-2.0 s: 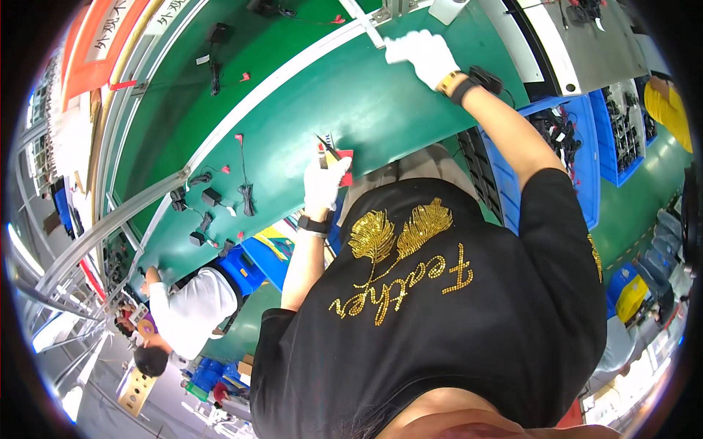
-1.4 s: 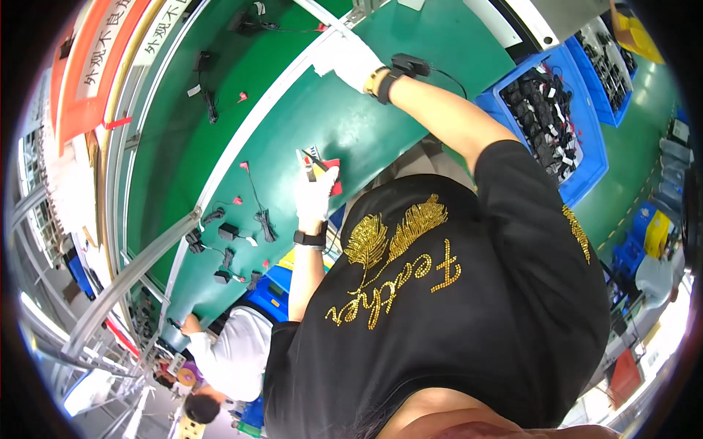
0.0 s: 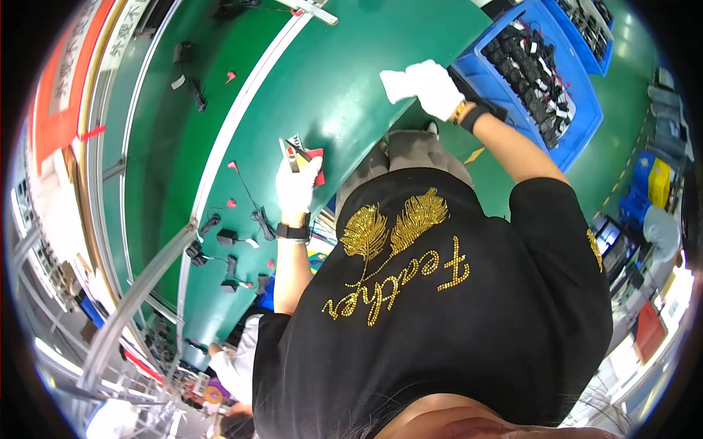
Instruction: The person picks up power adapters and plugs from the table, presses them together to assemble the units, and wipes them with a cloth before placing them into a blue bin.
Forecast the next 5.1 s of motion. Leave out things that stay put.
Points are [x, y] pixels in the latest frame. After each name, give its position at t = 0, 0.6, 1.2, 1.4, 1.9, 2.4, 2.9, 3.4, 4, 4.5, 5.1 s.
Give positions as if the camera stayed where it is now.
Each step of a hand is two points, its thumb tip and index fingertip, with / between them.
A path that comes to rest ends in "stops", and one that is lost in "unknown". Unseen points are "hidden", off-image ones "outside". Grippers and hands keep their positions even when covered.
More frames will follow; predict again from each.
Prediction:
white wiping cloth: [395, 85] [354, 70] [411, 107] [436, 123] [450, 101] [468, 100] outside outside outside stops
bunch of small tools (brush, stick, cards): [301, 156] [331, 177] [340, 122] [363, 78] [404, 38] [389, 38] stops
black power adapter with cable: [183, 53] [183, 53] [183, 53] [183, 53] [183, 53] [183, 53] [183, 53] [210, 62] [266, 121] [268, 113] [259, 163]
black power adapter with cable: [226, 10] [226, 10] [226, 10] [226, 10] [226, 10] [226, 10] [226, 10] [226, 10] [260, 60] [253, 109] [233, 165]
left hand: [319, 160]/[308, 153] [345, 177]/[333, 175] [348, 131]/[334, 121] [360, 86]/[355, 77] [406, 44]/[405, 24] [282, 32]/[250, 35] [249, 47]/[238, 51] [267, 98]/[263, 105] [307, 160]/[283, 159] [282, 114]/[260, 105] [291, 174]/[229, 143]
right hand: [418, 84]/[411, 78] [379, 64]/[373, 58] [434, 101]/[435, 97] [445, 121]/[443, 119] [469, 106]/[465, 102] [480, 98]/[479, 97] [466, 3]/outside [408, 9]/outside [271, 65]/[259, 36] [298, 101]/[275, 64] [307, 143]/[260, 89]

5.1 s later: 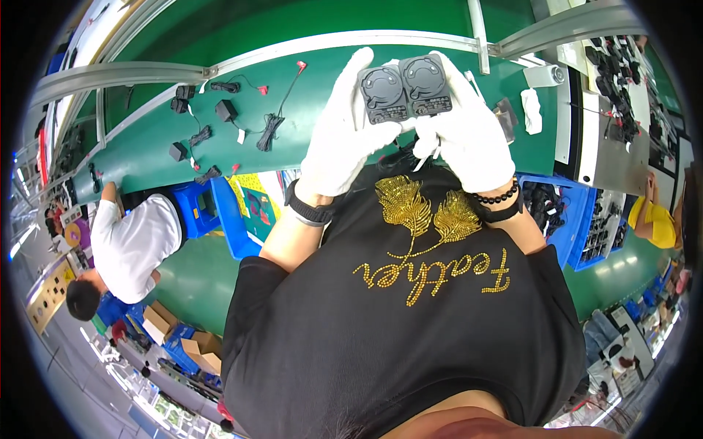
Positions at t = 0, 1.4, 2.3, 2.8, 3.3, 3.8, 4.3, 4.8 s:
black power adapter with cable: [383, 94] [387, 100] [427, 100] [408, 97] [429, 167] [491, 228] [535, 256] [536, 258]
black power adapter with cable: [425, 86] [632, 155] [439, 66] [456, 77] [560, 237] [587, 340] [600, 359] [598, 353]
left hand: [401, 129]/[370, 55] [389, 98]/[406, 77] [432, 133]/[425, 77] [396, 69]/[399, 33] [468, 141]/[486, 133] [556, 221]/[533, 210] [535, 268]/[549, 247] [533, 276]/[548, 247]
right hand: [420, 123]/[434, 58] [425, 132]/[465, 68] [414, 110]/[456, 56] [487, 84]/[415, 67] [492, 158]/[461, 126] [535, 223]/[513, 201] [554, 257]/[543, 247] [553, 256]/[540, 250]

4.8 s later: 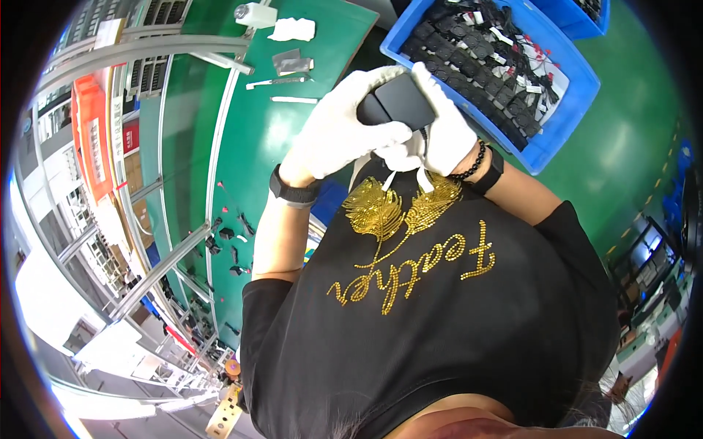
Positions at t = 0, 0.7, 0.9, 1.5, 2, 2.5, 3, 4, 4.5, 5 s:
black power adapter with cable: [376, 112] [429, 86] [500, 16] [480, 56] hidden hidden hidden hidden hidden hidden
black power adapter with cable: [405, 102] [454, 94] [527, 36] [496, 65] hidden hidden hidden hidden hidden hidden
black power adapter with cable: [226, 234] [226, 234] [226, 234] [226, 234] [226, 234] [226, 234] [224, 210] [193, 215] [192, 212] [195, 174]
black power adapter with cable: [235, 270] [235, 270] [235, 270] [235, 270] [235, 270] [235, 270] [235, 270] [237, 276] [197, 242] [195, 214]
left hand: [407, 125]/[397, 76] [373, 72]/[384, 71] [348, 97]/[354, 98] [353, 173]/[344, 165] [359, 170]/[347, 164] [248, 223]/[240, 233] [233, 201]/[232, 198] [235, 276]/[239, 271] [197, 251]/[195, 228] [190, 209]/[189, 188]
right hand: [420, 68]/[370, 99] [458, 107]/[419, 84] [528, 64]/outside [504, 66]/[482, 55] [516, 74]/[485, 51] [429, 55]/[425, 30] [246, 181]/[237, 167] [221, 213]/[203, 187] [204, 198]/[203, 189] [211, 164]/[200, 138]

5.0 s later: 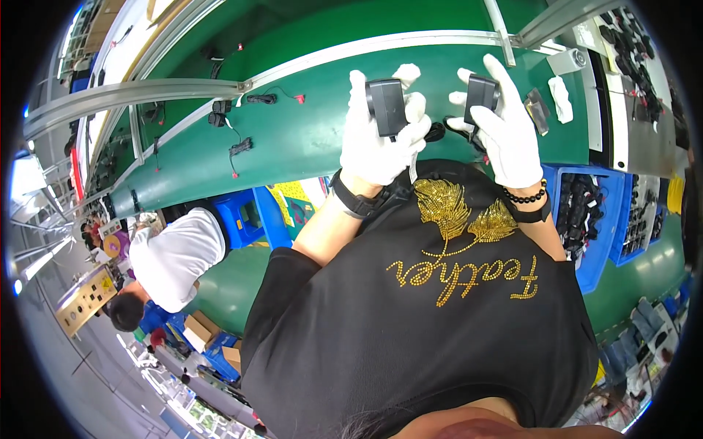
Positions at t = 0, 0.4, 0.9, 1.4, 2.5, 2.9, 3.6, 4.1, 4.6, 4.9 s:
black power adapter with cable: [481, 99] [486, 100] [469, 105] [476, 107] [468, 120] [461, 126] [468, 142] [466, 132] stops
black power adapter with cable: [387, 106] [419, 102] [412, 125] [422, 116] [422, 128] [415, 113] [427, 119] [419, 113] stops
left hand: [348, 75]/[409, 69] [396, 85]/[407, 62] [401, 86]/[424, 97] [431, 122]/[426, 93] [430, 139]/[445, 98] [435, 132]/[436, 98] [437, 127]/[447, 113] [440, 125]/[446, 106] [439, 124]/[438, 102] [437, 127]/[435, 102]
right hand: [479, 105]/[482, 61] [471, 112]/[486, 63] [460, 127]/[484, 67] [463, 125]/[491, 71] [456, 146]/[479, 92] [447, 150]/[475, 89] [484, 141]/[493, 108] [463, 167]/[478, 143] [468, 163]/[479, 140] [470, 166]/[480, 146]

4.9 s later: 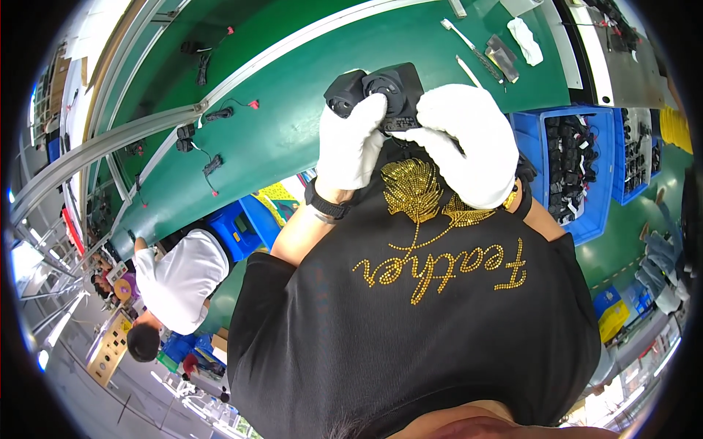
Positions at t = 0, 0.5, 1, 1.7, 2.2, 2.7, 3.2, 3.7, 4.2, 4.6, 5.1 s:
black power adapter with cable: [394, 95] [394, 94] [403, 98] [430, 68] [435, 96] [440, 103] [440, 92] [431, 69] [442, 65] [429, 70] [438, 67]
black power adapter with cable: [346, 93] [348, 92] [359, 90] [387, 95] [391, 110] [395, 111] [396, 112] [395, 88] [404, 77] [407, 72] [395, 76]
left hand: [377, 101]/[372, 74] [379, 102]/[373, 73] [383, 98]/[390, 80] [337, 65]/[403, 59] [347, 76]/[411, 72] [351, 74]/[413, 74] [434, 138]/[396, 69] [432, 98]/[391, 55] [383, 57]/[398, 42] [406, 77]/[408, 43] [415, 83]/[402, 15]
right hand: [425, 133]/[427, 109] [419, 135]/[426, 102] [431, 134]/[436, 105] [422, 103]/[404, 73] [412, 123]/[430, 56] [416, 146]/[431, 63] [435, 129]/[462, 49] [449, 64]/[429, 31] [446, 85]/[448, 30] [408, 94]/[428, 31] [460, 81]/[423, 42]

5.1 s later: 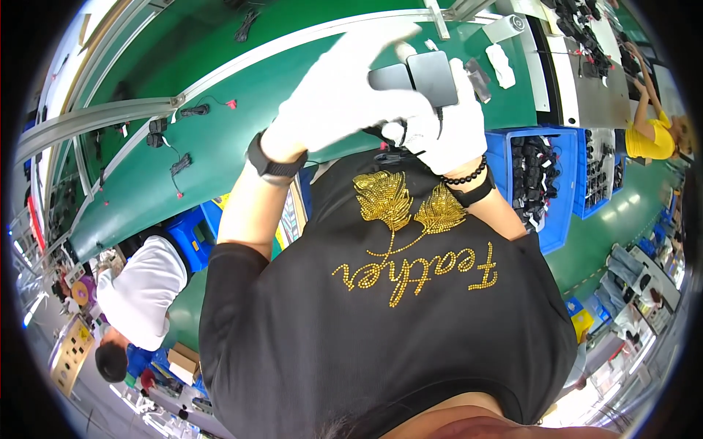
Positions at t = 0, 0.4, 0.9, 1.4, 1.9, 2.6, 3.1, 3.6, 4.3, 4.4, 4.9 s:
black power adapter with cable: [432, 79] [421, 93] [415, 103] [411, 106] [422, 99] [416, 97] [398, 132] [506, 162] [553, 201] [533, 211] [515, 212]
black power adapter with cable: [391, 83] [386, 114] [382, 124] [382, 135] [387, 113] [381, 108] [371, 142] [506, 149] [551, 192] [530, 201] [514, 200]
left hand: [410, 91]/[405, 29] [415, 100]/[437, 63] [411, 99]/[427, 76] [414, 119]/[423, 78] [387, 108]/[409, 72] [376, 96]/[391, 70] [415, 115]/[425, 101] [518, 153]/[519, 131] [514, 166]/[521, 151] [509, 165]/[515, 151] [496, 171]/[504, 156]
right hand: [452, 93]/[420, 55] [393, 118]/[413, 71] [378, 139]/[407, 84] [393, 128]/[406, 86] [389, 137]/[419, 84] [374, 141]/[412, 82] [420, 110]/[396, 120] [516, 182]/[490, 139] [546, 220]/[549, 197] [532, 217]/[531, 201] [515, 218]/[513, 203]

